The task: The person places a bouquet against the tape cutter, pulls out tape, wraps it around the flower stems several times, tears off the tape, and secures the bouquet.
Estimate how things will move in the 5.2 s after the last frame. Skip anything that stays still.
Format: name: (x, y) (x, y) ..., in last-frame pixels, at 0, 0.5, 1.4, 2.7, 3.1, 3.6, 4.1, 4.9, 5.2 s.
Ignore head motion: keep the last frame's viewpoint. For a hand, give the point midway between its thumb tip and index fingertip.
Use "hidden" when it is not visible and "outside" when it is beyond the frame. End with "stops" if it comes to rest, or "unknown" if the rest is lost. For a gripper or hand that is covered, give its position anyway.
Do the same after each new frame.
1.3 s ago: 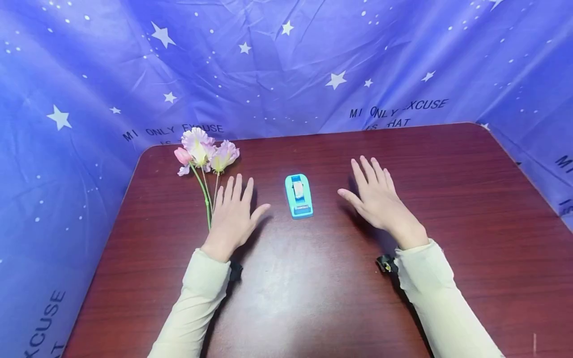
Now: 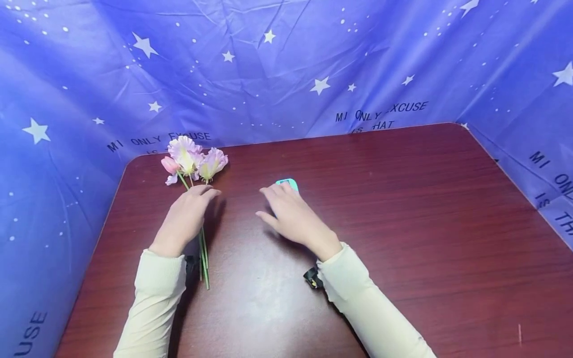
bouquet of pink and purple flowers: (192, 186) (195, 187) (196, 194) (194, 199) (195, 194) (193, 205) (207, 210) (242, 224) (252, 227)
left hand: (216, 198) (213, 199) (211, 210) (213, 211) (219, 210) (224, 213) (235, 215) (268, 230) (273, 232)
right hand: (266, 202) (238, 227) (213, 247) (227, 242) (241, 240) (257, 234) (273, 232) (315, 232) (323, 228)

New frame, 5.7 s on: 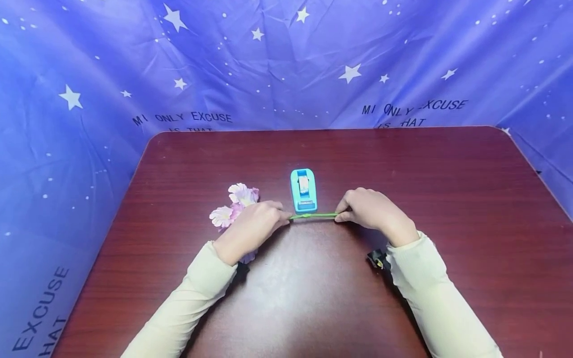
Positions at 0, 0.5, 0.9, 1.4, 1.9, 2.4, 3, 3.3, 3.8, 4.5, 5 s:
strip of clear tape: hidden hidden hidden hidden hidden (304, 194) (304, 193) (305, 192) (305, 196) (306, 210) (307, 212)
right hand: (347, 223) (345, 219) (334, 204) (314, 199) (313, 198) (314, 191) (314, 193) (313, 195) (313, 202) (316, 220) (317, 223)

